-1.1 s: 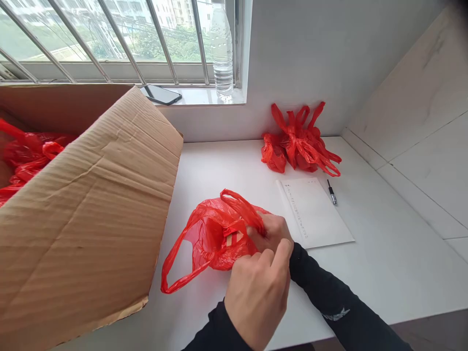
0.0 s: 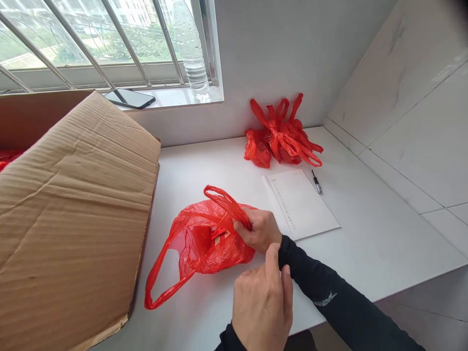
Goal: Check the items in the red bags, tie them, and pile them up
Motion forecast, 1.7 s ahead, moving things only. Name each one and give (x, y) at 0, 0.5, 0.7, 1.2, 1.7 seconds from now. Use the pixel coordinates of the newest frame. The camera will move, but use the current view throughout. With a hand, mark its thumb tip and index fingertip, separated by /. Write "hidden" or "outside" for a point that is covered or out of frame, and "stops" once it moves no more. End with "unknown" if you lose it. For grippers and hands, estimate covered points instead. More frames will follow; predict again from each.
red plastic bag with small boxes: (208, 237) (212, 231) (220, 238) (217, 243) (227, 236)
left hand: (281, 270)/(282, 251) (230, 253)/(233, 242) (215, 261)/(223, 257) (220, 277)/(233, 263) (226, 260)/(234, 248)
right hand: (236, 220)/(242, 227) (243, 218)/(250, 228) (248, 218)/(248, 221) (244, 227)/(243, 228) (252, 220)/(250, 228)

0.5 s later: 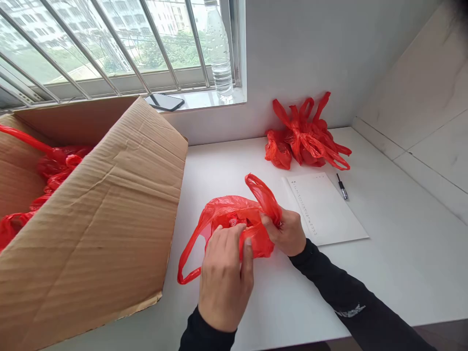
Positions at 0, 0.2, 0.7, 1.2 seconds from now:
red plastic bag with small boxes: (234, 224) (241, 231) (237, 236) (247, 230)
left hand: (251, 246)/(254, 237) (236, 252)/(243, 250) (238, 269)/(251, 257) (245, 253)/(252, 243)
right hand: (263, 215)/(270, 225) (268, 215)/(269, 219) (264, 223)/(263, 224) (273, 218)/(270, 225)

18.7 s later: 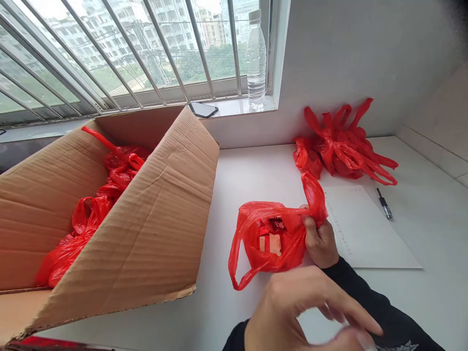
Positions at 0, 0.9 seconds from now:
left hand: (377, 341)/(376, 331) (273, 235)/(277, 233)

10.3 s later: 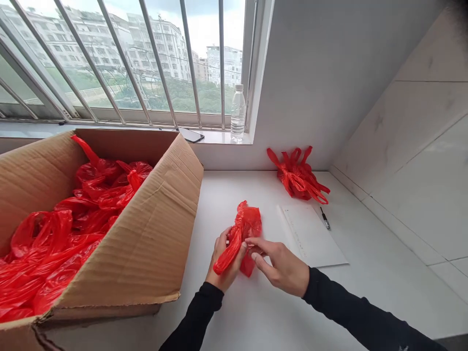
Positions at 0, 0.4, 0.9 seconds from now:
red plastic bag with small boxes: (244, 239) (247, 257) (256, 258)
right hand: (256, 246)/(247, 239) (267, 240)/(264, 240) (277, 250)/(278, 252)

